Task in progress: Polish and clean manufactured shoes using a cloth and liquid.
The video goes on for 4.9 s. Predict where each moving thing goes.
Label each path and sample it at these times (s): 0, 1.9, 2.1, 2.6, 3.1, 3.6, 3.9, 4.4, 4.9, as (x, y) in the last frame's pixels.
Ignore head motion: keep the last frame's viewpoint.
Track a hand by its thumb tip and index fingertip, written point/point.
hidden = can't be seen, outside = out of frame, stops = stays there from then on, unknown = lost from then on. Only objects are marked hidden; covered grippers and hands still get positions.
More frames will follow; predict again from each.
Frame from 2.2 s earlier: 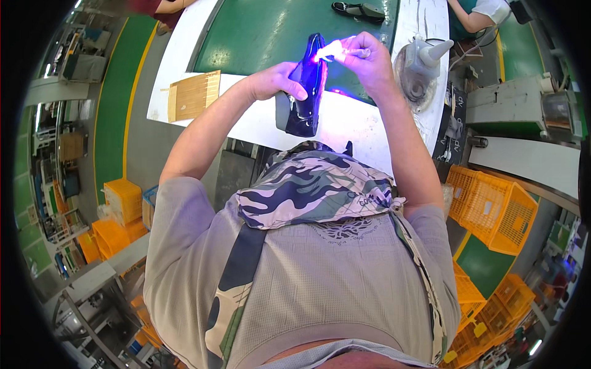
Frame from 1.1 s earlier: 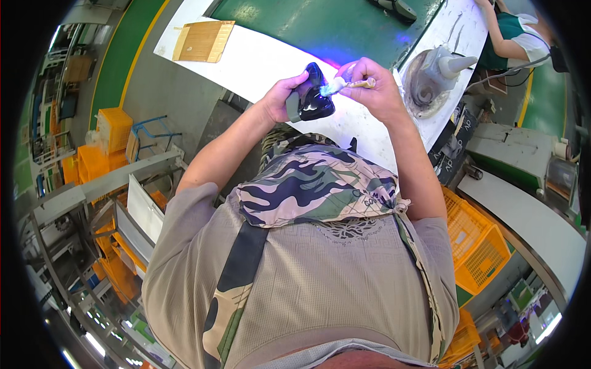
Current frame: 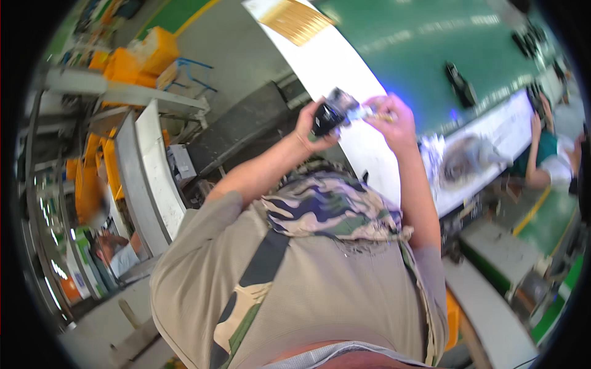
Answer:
cloth-wrapped cleaning tool: (366, 113) (314, 83) (315, 84) (317, 87) (368, 108) (420, 164) (433, 186) (430, 183) (442, 181)
right hand: (367, 118)/(381, 115) (314, 83)/(323, 78) (315, 85)/(323, 82) (318, 85)/(327, 84) (373, 107)/(378, 111) (423, 163)/(426, 168) (437, 187)/(439, 191) (433, 185)/(434, 189) (445, 180)/(446, 185)

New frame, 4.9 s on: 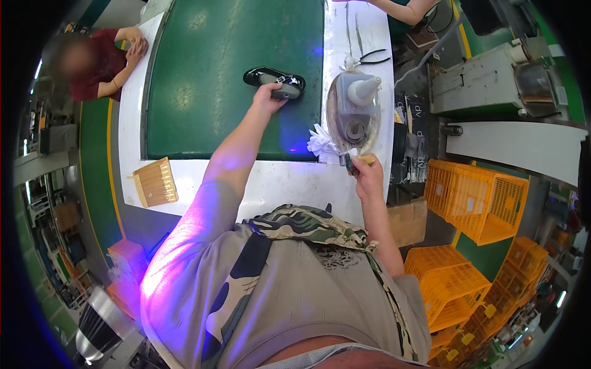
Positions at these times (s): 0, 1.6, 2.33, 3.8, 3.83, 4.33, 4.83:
glossy black heeled shoe: (275, 81) (240, 216) (245, 178) (240, 191) (240, 191) (246, 187) (251, 195)
cloth-wrapped cleaning tool: (354, 161) (269, 138) (265, 150) (263, 160) (262, 162) (269, 176) (274, 184)
left hand: (280, 83)/(279, 82) (241, 177)/(235, 170) (242, 165)/(239, 148) (237, 175)/(255, 159) (237, 173)/(254, 159) (239, 164)/(256, 161) (240, 172)/(258, 172)
right hand: (355, 158)/(361, 158) (271, 143)/(282, 132) (269, 156)/(278, 144) (265, 168)/(275, 159) (265, 170)/(275, 161) (274, 184)/(284, 173) (280, 189)/(290, 180)

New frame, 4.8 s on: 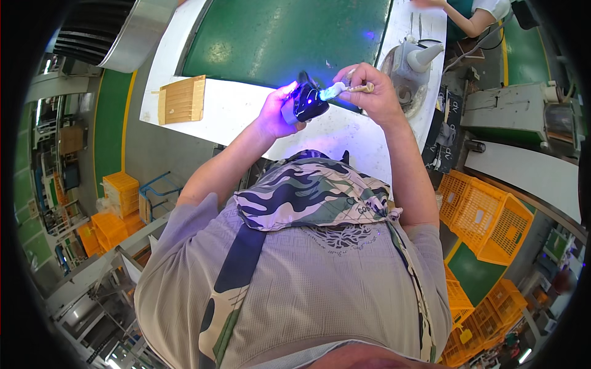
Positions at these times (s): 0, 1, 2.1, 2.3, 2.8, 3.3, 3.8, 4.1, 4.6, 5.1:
glossy black heeled shoe: (306, 100) (299, 95) (321, 96) (331, 102) (303, 121) (270, 145) (141, 257) (153, 334) (189, 346) hidden
cloth-wrapped cleaning tool: (339, 89) (341, 86) (391, 126) (393, 137) (368, 130) (360, 123) (285, 140) (273, 143) (287, 139) (346, 134)
left hand: (295, 83)/(314, 89) (289, 81)/(326, 89) (302, 85)/(338, 92) (311, 93)/(340, 99) (288, 122)/(302, 113) (260, 150)/(269, 138) (144, 261)/(139, 252) (146, 335)/(148, 331) (164, 329)/(164, 332) (206, 175)/(191, 160)
right hand: (342, 96)/(355, 90) (345, 92)/(358, 88) (395, 126)/(402, 125) (398, 138)/(403, 135) (373, 128)/(376, 125) (365, 118)/(363, 117) (287, 131)/(288, 132) (275, 135)/(275, 133) (293, 131)/(297, 129) (348, 130)/(353, 133)

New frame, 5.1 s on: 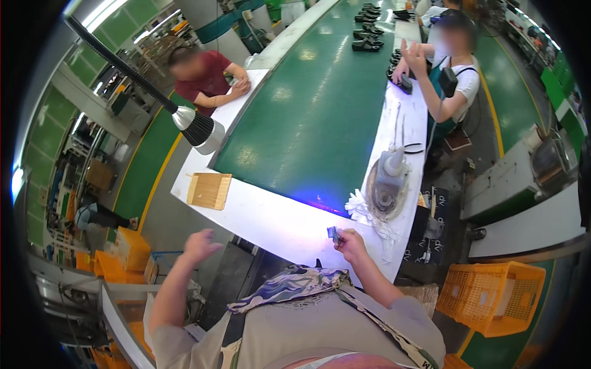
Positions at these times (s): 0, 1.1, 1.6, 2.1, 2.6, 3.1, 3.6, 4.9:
cloth-wrapped cleaning tool: (335, 234) (362, 251) (363, 252) (365, 252) (367, 250) (365, 249) stops
left hand: (217, 248)/(208, 234) (270, 246)/(266, 244) (271, 243)/(270, 243) (273, 244)/(269, 246) (240, 212)/(234, 205) (230, 195)/(229, 175) (228, 200)/(234, 177) (221, 215)/(206, 202)
right hand: (338, 231)/(341, 234) (368, 247)/(365, 247) (370, 247)/(367, 247) (371, 247)/(367, 248) (372, 244)/(368, 247) stops

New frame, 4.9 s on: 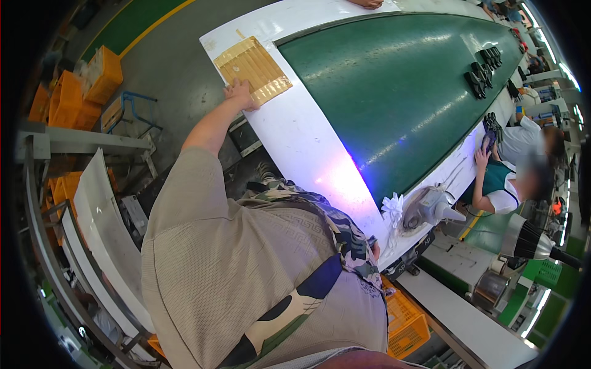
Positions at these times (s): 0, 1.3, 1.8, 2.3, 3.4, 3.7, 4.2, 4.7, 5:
cloth-wrapped cleaning tool: (372, 243) (362, 237) (363, 254) (365, 264) (370, 251) stops
left hand: (255, 108)/(246, 80) (301, 172)/(315, 155) (314, 165)/(320, 144) (340, 214)/(355, 212) (299, 168)/(304, 137) (294, 174)/(295, 139) (292, 175)/(289, 139) (290, 173)/(289, 135) unknown
right hand: (378, 243)/(372, 243) (369, 239)/(367, 237) (369, 254)/(367, 251) (369, 266)/(369, 264) (375, 252)/(374, 251) stops

